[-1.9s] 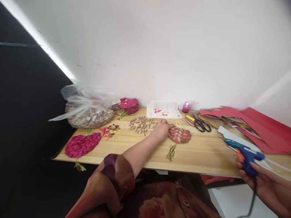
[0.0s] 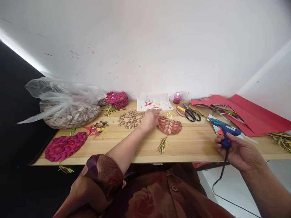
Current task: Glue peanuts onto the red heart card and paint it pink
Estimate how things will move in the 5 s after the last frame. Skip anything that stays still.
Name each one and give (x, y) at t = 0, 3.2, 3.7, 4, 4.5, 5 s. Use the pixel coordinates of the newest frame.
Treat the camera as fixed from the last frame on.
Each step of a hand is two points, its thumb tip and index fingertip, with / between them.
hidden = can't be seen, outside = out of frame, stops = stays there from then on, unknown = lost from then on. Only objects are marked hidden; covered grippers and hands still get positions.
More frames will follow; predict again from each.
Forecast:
blue hot glue gun: (227, 131) hidden (205, 127) (204, 126) (202, 124) (197, 121)
pink painted peanut heart: (65, 147) (65, 147) (68, 157) (69, 146) (125, 124) (143, 120)
left hand: (158, 116)/(162, 110) (65, 162)/(58, 171) (63, 172)/(63, 173) (70, 162)/(65, 166) (127, 136)/(121, 140) (146, 131)/(140, 130)

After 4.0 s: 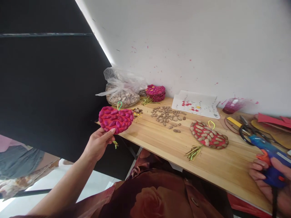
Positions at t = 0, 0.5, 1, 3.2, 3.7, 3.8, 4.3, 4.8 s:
blue hot glue gun: (275, 159) (271, 154) (263, 146) hidden hidden hidden (268, 159) (268, 154)
pink painted peanut heart: (116, 119) (160, 117) (180, 118) (114, 116) (111, 122) (117, 118) (134, 122) (200, 126)
left hand: (116, 130)/(112, 131) (159, 128)/(152, 129) (179, 130)/(172, 128) (110, 120)/(109, 123) (109, 127)/(106, 129) (116, 123)/(113, 125) (129, 130)/(126, 132) (197, 136)/(190, 131)

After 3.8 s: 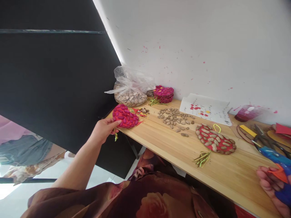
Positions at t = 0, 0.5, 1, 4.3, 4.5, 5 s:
blue hot glue gun: hidden (290, 175) (290, 170) outside outside outside
pink painted peanut heart: (125, 116) (142, 122) (212, 132) (122, 120) stops
left hand: (124, 122)/(120, 123) (137, 130)/(134, 132) (209, 142)/(200, 136) (128, 130)/(126, 127) (168, 146)/(170, 144) (209, 166)/(214, 160)

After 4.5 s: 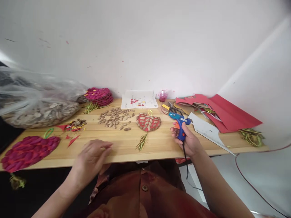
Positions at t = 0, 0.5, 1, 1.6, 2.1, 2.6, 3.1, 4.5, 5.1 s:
blue hot glue gun: (181, 122) (181, 123) (181, 124) (219, 130) (224, 132) (229, 130) (228, 129) (209, 130) (208, 129)
left hand: (108, 150)/(110, 146) (147, 145)/(150, 138) (151, 147)/(154, 141) (149, 149)/(154, 143) (149, 150)/(153, 144) (148, 151)/(153, 144) (149, 151)/(153, 144) (148, 150)/(152, 144) (148, 146)/(149, 148)
right hand: (182, 122)/(176, 124) (179, 127)/(175, 125) (178, 127)/(176, 128) (210, 131)/(215, 134) (214, 137)/(219, 137) (224, 132)/(228, 134) (228, 133)/(225, 131) (219, 136)/(212, 129) (211, 130)/(208, 127)

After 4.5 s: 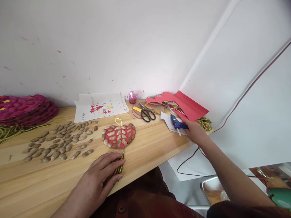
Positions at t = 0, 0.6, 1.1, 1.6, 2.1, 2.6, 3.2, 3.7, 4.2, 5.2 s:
red heart card with unpainted peanuts: (119, 136) (119, 136) (119, 136) (119, 136) (124, 134) (124, 119) (111, 135) (112, 134) (115, 127) (118, 121)
left hand: (120, 174)/(125, 162) (120, 171)/(121, 172) (123, 165)/(122, 165) (124, 164)/(127, 160) (123, 165)/(126, 158) (108, 139)/(105, 145) (110, 140)/(113, 139) (108, 142)/(110, 145) (116, 141)/(116, 135) (124, 134)/(123, 134)
right hand: (186, 129)/(180, 124) (180, 127)/(178, 125) unknown

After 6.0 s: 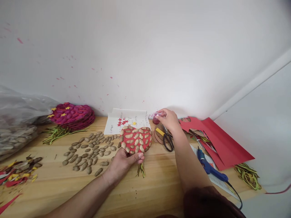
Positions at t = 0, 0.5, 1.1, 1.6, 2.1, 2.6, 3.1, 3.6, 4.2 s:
red heart card with unpainted peanuts: (136, 140) (135, 139) (134, 137) (133, 134) (132, 134) (133, 134) (133, 134) (130, 133) (130, 134)
small white paintbrush: (159, 114) (161, 113) (161, 113) (161, 114) (163, 113) (163, 113) (163, 113) (159, 110) (146, 116)
left hand: (147, 153)/(142, 152) (145, 152)/(140, 153) (142, 148)/(139, 147) (140, 146)/(135, 144) (141, 147)/(136, 144) (140, 146)/(135, 143) stops
right hand: (157, 116)/(157, 114) (160, 113)/(159, 113) (160, 112)/(160, 113) (159, 113)/(160, 114) (161, 111)/(161, 112) (162, 110)/(163, 112) (164, 109)/(165, 111) (164, 104)/(163, 107) (151, 113)/(150, 114)

